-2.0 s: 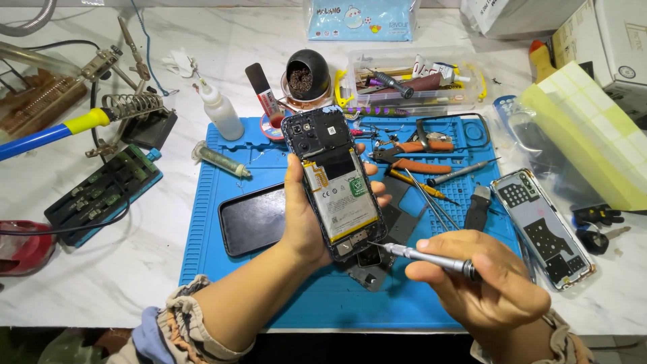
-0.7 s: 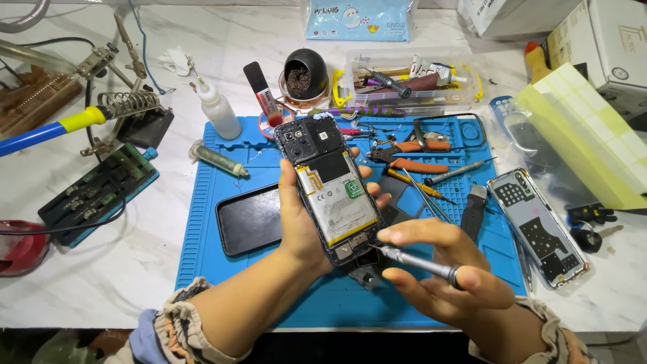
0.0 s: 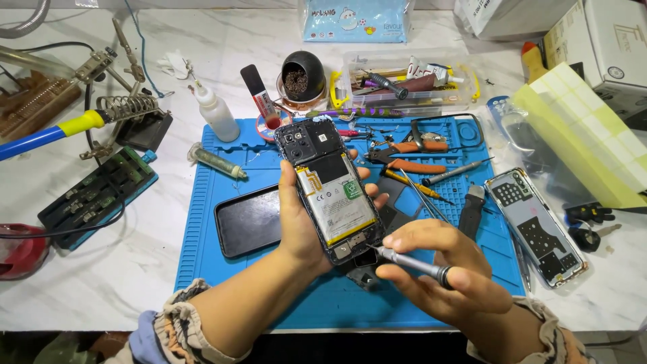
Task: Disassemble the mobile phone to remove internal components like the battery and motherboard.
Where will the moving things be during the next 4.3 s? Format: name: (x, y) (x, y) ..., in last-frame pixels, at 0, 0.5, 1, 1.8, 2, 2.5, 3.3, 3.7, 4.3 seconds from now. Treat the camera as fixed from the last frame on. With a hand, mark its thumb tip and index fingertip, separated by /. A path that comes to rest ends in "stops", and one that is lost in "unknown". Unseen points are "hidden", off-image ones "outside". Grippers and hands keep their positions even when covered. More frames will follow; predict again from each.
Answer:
silver precision screwdriver with black cap: (409, 262) (411, 252) (417, 240) (412, 252) (410, 241) (411, 254) (411, 262) (410, 260) (415, 251)
left hand: (284, 163)/(352, 155) (286, 164)/(355, 157) (287, 164)/(355, 159) (287, 163)/(355, 158) (288, 163)/(356, 160) (294, 166)/(360, 164) (294, 163)/(363, 170) (297, 164)/(367, 164) (285, 162)/(354, 155)
right hand: (381, 268)/(457, 276) (394, 258)/(457, 253) (419, 250)/(468, 234) (390, 258)/(455, 251) (398, 257)/(451, 234) (395, 265)/(447, 255) (382, 282)/(450, 273) (388, 264)/(452, 262) (407, 258)/(450, 258)

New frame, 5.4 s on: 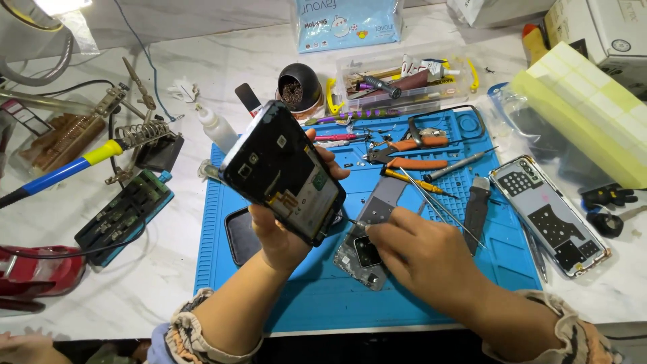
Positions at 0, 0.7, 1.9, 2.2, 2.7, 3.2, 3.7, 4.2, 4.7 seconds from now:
opened black smartphone with exposed battery: (287, 174) (298, 178) (299, 176) (289, 170) (292, 171) (315, 184) (317, 187) (318, 185) (313, 184)
silver precision screwdriver with black cap: (382, 233) (384, 231) (392, 232) (391, 223) (392, 224) (386, 222) stops
left hand: (252, 210)/(306, 132) (276, 212)/(318, 148) (270, 214)/(320, 141) (252, 190)/(309, 135) (257, 188)/(313, 139) (296, 230)/(335, 157) (299, 236)/(339, 165) (300, 232)/(343, 164) (293, 229)/(337, 162)
right hand: (378, 243)/(374, 236) (378, 231)/(367, 226) (377, 234)/(375, 225) (384, 228)/(382, 214) (381, 228)/(377, 213) (379, 230)/(380, 206) (390, 219)/(390, 200) (381, 226)/(387, 192) (375, 239)/(393, 181)

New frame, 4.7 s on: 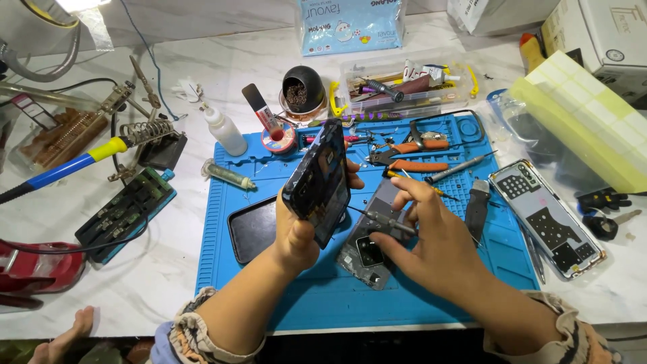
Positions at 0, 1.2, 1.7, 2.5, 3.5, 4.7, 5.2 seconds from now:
opened black smartphone with exposed battery: (319, 183) (294, 167) (300, 168) (328, 195) (305, 183) stops
left hand: (302, 226)/(342, 162) (261, 186)/(314, 133) (267, 191)/(319, 137) (308, 257)/(349, 164) (283, 239)/(326, 145) (279, 230)/(324, 145) (278, 227)/(326, 142)
right hand: (377, 239)/(396, 182) (379, 236)/(373, 222) (377, 236)/(372, 222) (383, 220)/(372, 233) (374, 235)/(372, 214) (383, 222)/(373, 198) (379, 230)/(370, 224)

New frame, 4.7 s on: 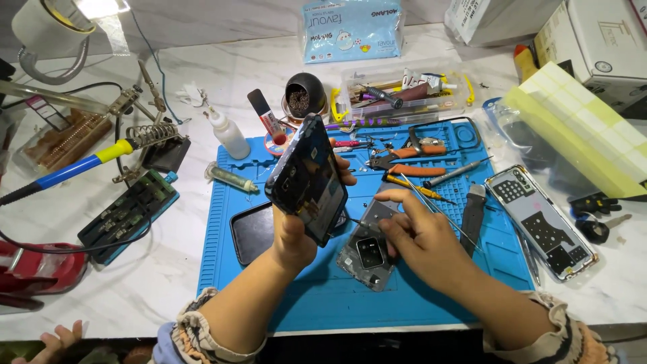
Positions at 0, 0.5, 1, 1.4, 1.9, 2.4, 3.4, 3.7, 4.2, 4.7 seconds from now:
opened black smartphone with exposed battery: (309, 179) (310, 178) (306, 175) (301, 174) (304, 172) (316, 173) (350, 209) (348, 209) stops
silver precision screwdriver with black cap: (379, 229) (390, 233) (390, 232) (382, 232) (379, 234) (391, 237) (410, 250) (422, 277) (425, 261) (415, 271)
left hand: (287, 227)/(330, 147) (286, 225)/(331, 144) (276, 218)/(327, 143) (277, 205)/(319, 143) (275, 180)/(327, 150) (282, 161)/(340, 145) (308, 181)/(375, 179) (306, 182)/(375, 178) (304, 181)/(372, 180) (303, 182)/(370, 182)
right hand: (384, 223)/(376, 199) (381, 230)/(372, 225) (381, 229)/(374, 224) (378, 232)/(368, 226) (373, 233)/(371, 235) (381, 246)/(393, 236) (396, 264)/(440, 233) (398, 291)/(406, 258) (435, 264)/(380, 259) (434, 269)/(371, 269)

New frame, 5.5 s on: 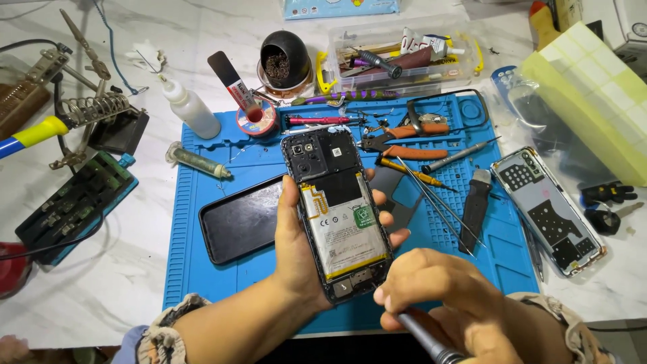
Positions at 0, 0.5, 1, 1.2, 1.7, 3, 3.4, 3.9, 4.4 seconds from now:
opened black smartphone with exposed battery: (337, 214) (338, 214) (340, 214) (341, 216) (339, 215) (337, 216) (336, 216) (285, 184) (276, 168)
silver precision screwdriver with black cap: (422, 335) (421, 324) (424, 325) (426, 318) (428, 318) (425, 302) (438, 308) (427, 245) (371, 226)
left hand: (285, 179)/(369, 177) (289, 180)/(372, 176) (289, 180)/(373, 175) (288, 176)/(371, 175) (289, 179)/(371, 176) (282, 180)/(368, 180) (283, 177)/(370, 175) (221, 168)/(313, 146) (249, 230)/(306, 129)
right hand: (389, 326)/(390, 307) (438, 354)/(401, 303) (394, 350)/(401, 299) (401, 318)/(467, 358) (403, 335)/(473, 347) (396, 309)/(434, 302) (397, 334)/(481, 317) (438, 255)/(524, 244) (382, 234)/(369, 218)

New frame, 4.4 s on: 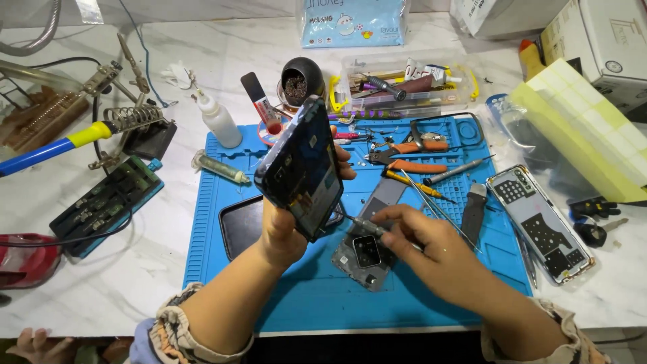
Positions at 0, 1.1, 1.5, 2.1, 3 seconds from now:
opened black smartphone with exposed battery: (301, 168) (333, 171) (320, 166) stops
silver precision screwdriver with black cap: (376, 230) (375, 230) (377, 230) (381, 232) (393, 226)
left hand: (281, 215)/(325, 139) (320, 208)/(350, 154) (293, 190)/(339, 139) (293, 185)/(342, 135) (287, 170)/(349, 132)
right hand: (386, 236)/(374, 222) (380, 236)/(381, 239) (384, 235)/(381, 232) (386, 239)/(378, 229) (391, 234)/(391, 221)

